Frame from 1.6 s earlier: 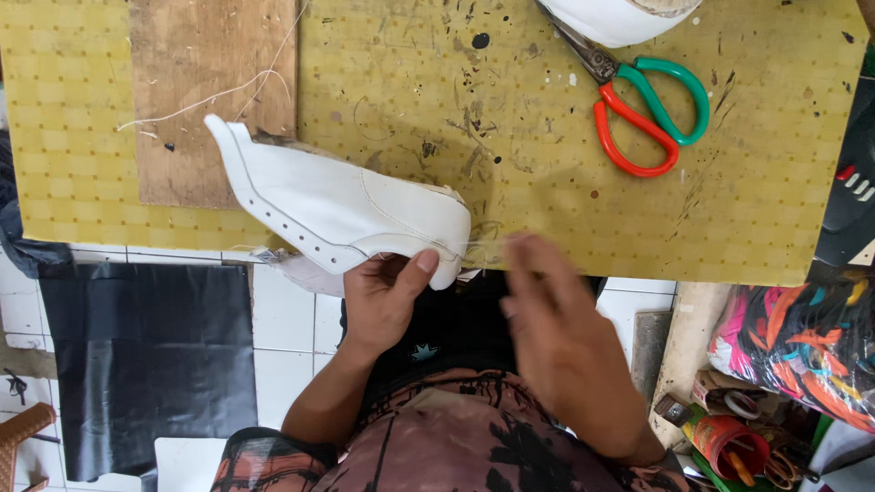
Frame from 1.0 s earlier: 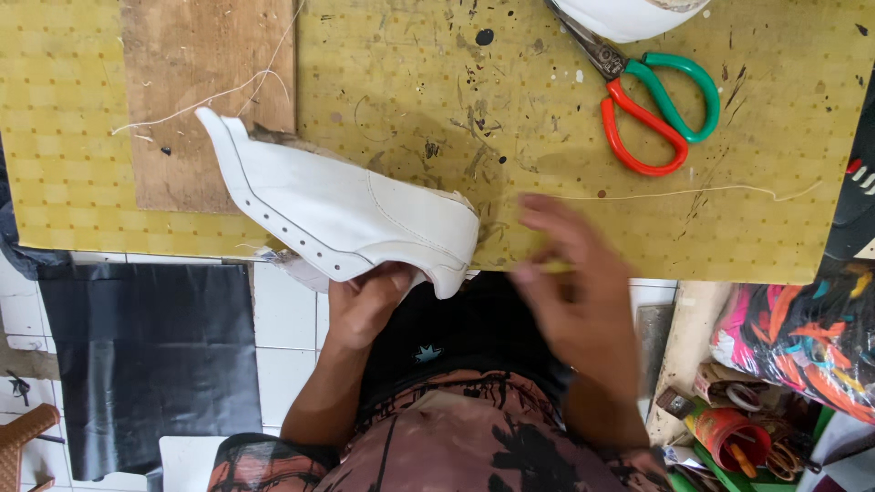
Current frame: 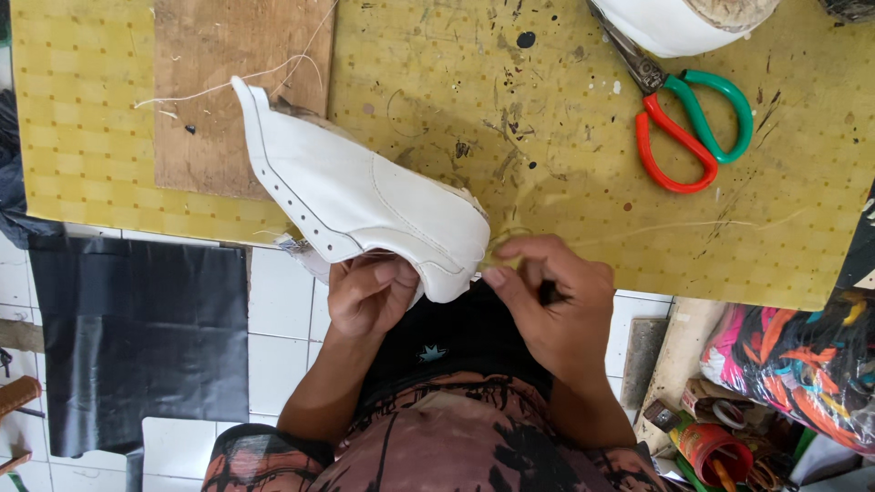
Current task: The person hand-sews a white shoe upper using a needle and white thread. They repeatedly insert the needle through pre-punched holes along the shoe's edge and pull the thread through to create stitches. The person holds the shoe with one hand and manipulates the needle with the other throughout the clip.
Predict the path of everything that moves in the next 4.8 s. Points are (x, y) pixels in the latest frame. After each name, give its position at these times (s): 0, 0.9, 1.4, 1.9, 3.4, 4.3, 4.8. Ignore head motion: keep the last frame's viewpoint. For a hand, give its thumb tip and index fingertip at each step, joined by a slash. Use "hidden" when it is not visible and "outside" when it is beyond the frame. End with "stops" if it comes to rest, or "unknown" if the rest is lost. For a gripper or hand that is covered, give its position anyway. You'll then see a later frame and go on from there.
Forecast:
white shoe upper: (361, 198) (359, 232) (359, 234) (360, 235) (362, 229) (359, 231) (363, 245)
sewing needle: (490, 259) (479, 290) (479, 289) hidden (462, 286) (476, 285) hidden
white thread: (643, 230) (636, 247) stops
left hand: (384, 276)/(383, 235) (407, 291)/(404, 249) (417, 292)/(417, 252) (411, 295)/(409, 257) (429, 296)/(417, 257) (436, 299)/(433, 288) (433, 297)/(458, 285)
right hand: (488, 270)/(497, 262) (491, 297)/(485, 303) (491, 296)/(492, 304) (534, 261)/(547, 224) (496, 308)/(471, 286) (516, 307)/(487, 290) (516, 288)/(497, 293)

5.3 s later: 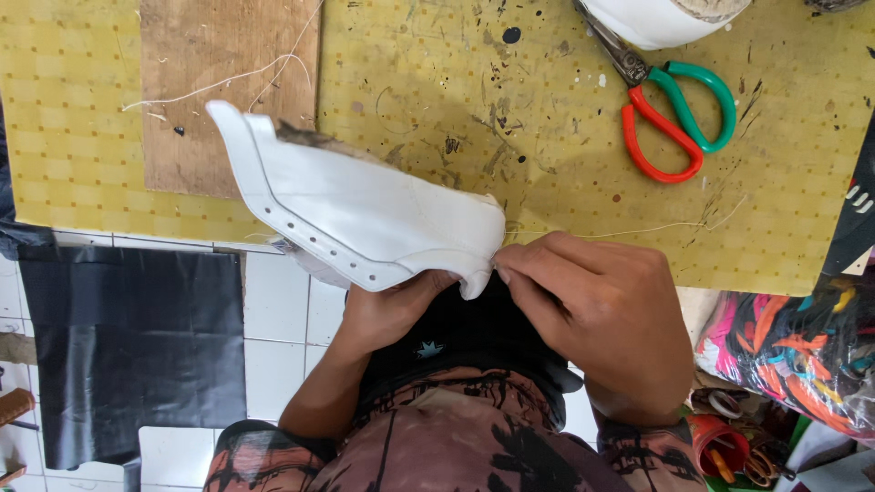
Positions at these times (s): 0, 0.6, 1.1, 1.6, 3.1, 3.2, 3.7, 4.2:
white shoe upper: (358, 212) (359, 209) (363, 189) (359, 204) (366, 191) (354, 206) (373, 181) (385, 203)
white thread: (629, 232) (629, 232) (629, 232) (629, 232) (506, 211) (505, 212) (548, 283) (416, 254)
left hand: (452, 280)/(445, 250) (456, 265)/(466, 253) (452, 258)/(453, 271) (427, 269)/(427, 258) (477, 281)/(464, 272) (480, 288)/(470, 273) (471, 282)/(405, 294) (399, 266)/(390, 210)
right hand: (510, 263)/(498, 267) (503, 264)/(495, 260) (500, 259)/(493, 253) (494, 260)/(482, 255) (505, 216)/(539, 172) (504, 216)/(532, 173) (628, 331)/(638, 284) (807, 280)/(816, 220)

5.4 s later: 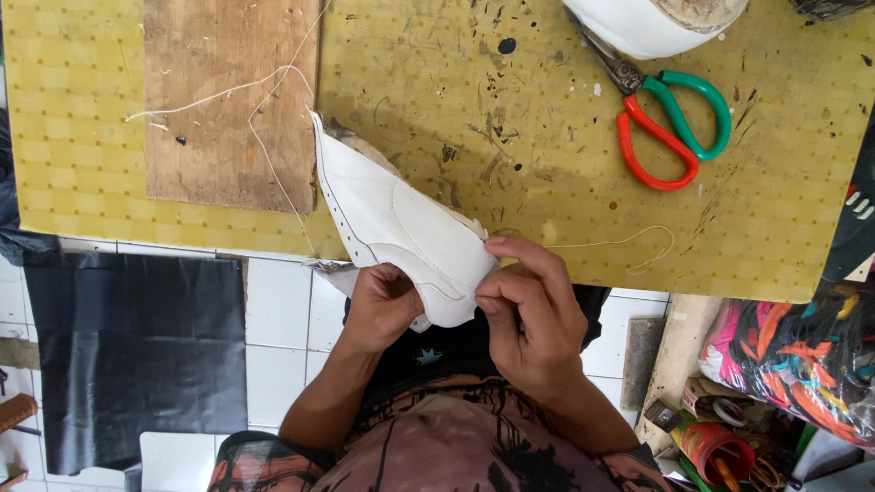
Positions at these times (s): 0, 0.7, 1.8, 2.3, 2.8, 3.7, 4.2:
white shoe upper: (402, 232) (384, 247) (390, 238) (386, 240) (386, 241) (388, 252) (389, 251)
sewing needle: (474, 297) (471, 304) hidden (470, 303) (472, 301) (494, 301) hidden
left hand: (439, 298)/(442, 264) (437, 300)/(438, 291) (437, 306)/(432, 264) (442, 310)/(432, 262) (443, 307)/(434, 271) (464, 320)/(457, 298) (459, 310)/(467, 290)
right hand: (489, 288)/(482, 296) (491, 301)/(481, 305) (490, 347)/(481, 320) (496, 320)/(483, 305) (501, 320)/(484, 304) (520, 319)/(504, 305) (520, 307)/(527, 318)

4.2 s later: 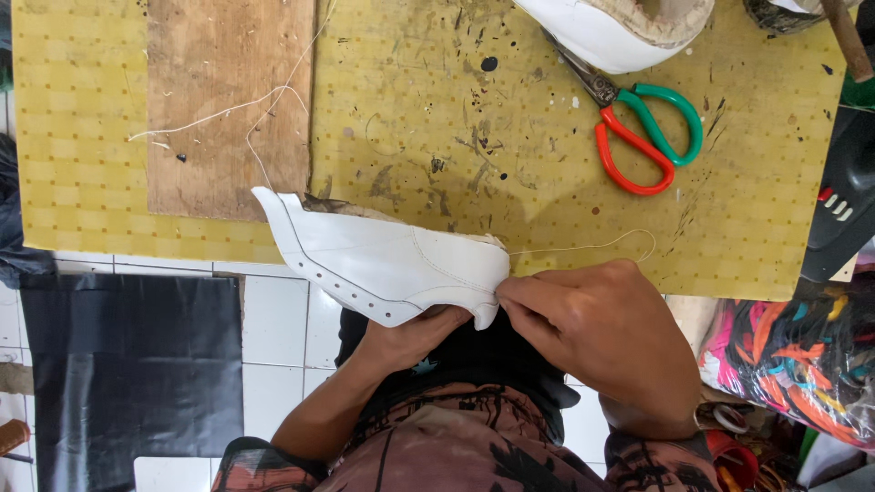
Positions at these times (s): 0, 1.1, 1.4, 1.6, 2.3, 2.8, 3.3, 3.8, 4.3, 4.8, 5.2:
white shoe upper: (386, 262) (389, 242) (393, 229) (394, 225) (390, 229) (396, 224) (392, 226) (394, 223) (400, 220) (405, 209) (409, 211)
sewing needle: hidden hidden hidden hidden hidden (496, 276) (518, 260) (512, 269) (535, 300) hidden hidden
white thread: (593, 246) (593, 246) (593, 246) (593, 246) (593, 246) (593, 246) (605, 246) (607, 245) (590, 247) (591, 245) (555, 243)
left hand: (455, 320)/(462, 299) (464, 293)/(477, 283) (463, 290)/(461, 299) (462, 288)/(457, 293) (449, 297)/(445, 288) (471, 296)/(461, 277) (467, 303)/(453, 289) (462, 303)/(455, 289) (466, 293)/(459, 276) (474, 290)/(465, 283) (476, 287)/(475, 286)
right hand: (509, 309)/(516, 319) (511, 295)/(523, 304) (509, 286)/(509, 283) (506, 281)/(508, 285) (493, 277)/(485, 276) (511, 279)/(505, 287) (528, 267)/(522, 276) (532, 279)/(524, 290) (527, 331)/(504, 300) (525, 269)/(522, 265) (513, 263)/(509, 257)

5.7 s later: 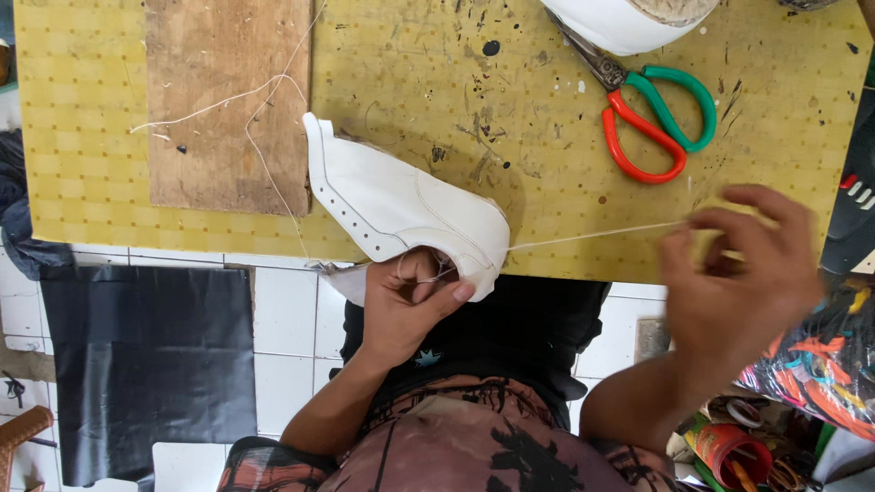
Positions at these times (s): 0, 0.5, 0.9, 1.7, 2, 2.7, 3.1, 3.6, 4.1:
white shoe upper: (401, 206) (409, 214) (400, 223) (404, 243) (404, 245) stops
white thread: (595, 235) (614, 207) stops
left hand: (469, 290)/(416, 312) (436, 288)/(405, 319) (428, 283)/(430, 269) (459, 292)/(465, 285) (461, 295)/(460, 295) (451, 308)/(449, 273) stops
right hand: (695, 238)/(687, 225) (569, 259)/(566, 235) (493, 266)/(493, 260) (507, 281)/(500, 292) (504, 283)/(494, 295) (559, 261)/(556, 230) (527, 328)/(515, 272) (515, 327)/(494, 301) (517, 327)/(493, 300)

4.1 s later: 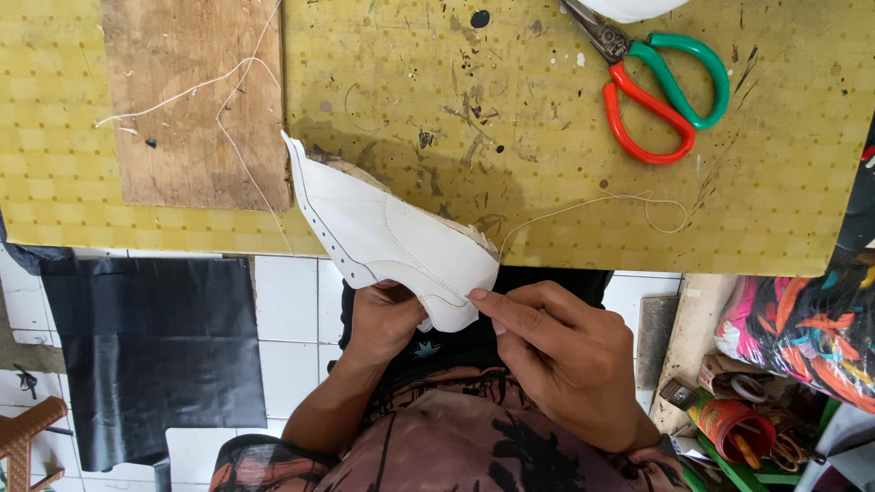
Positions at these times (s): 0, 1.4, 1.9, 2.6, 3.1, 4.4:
white shoe upper: (386, 241) (389, 239) (391, 239) (391, 229) (388, 207) (381, 226)
sewing needle: (466, 298) (479, 291) hidden hidden hidden (494, 310)
left hand: (442, 299)/(435, 266) (458, 301)/(446, 272) (462, 299)/(457, 279) (415, 277)/(428, 267) (453, 274)/(449, 275) (437, 299)/(430, 264)
right hand: (507, 326)/(479, 298) (508, 307)/(490, 298) (499, 299)/(498, 303) (530, 296)/(514, 299) (509, 281)/(506, 287) (506, 317)/(501, 325)

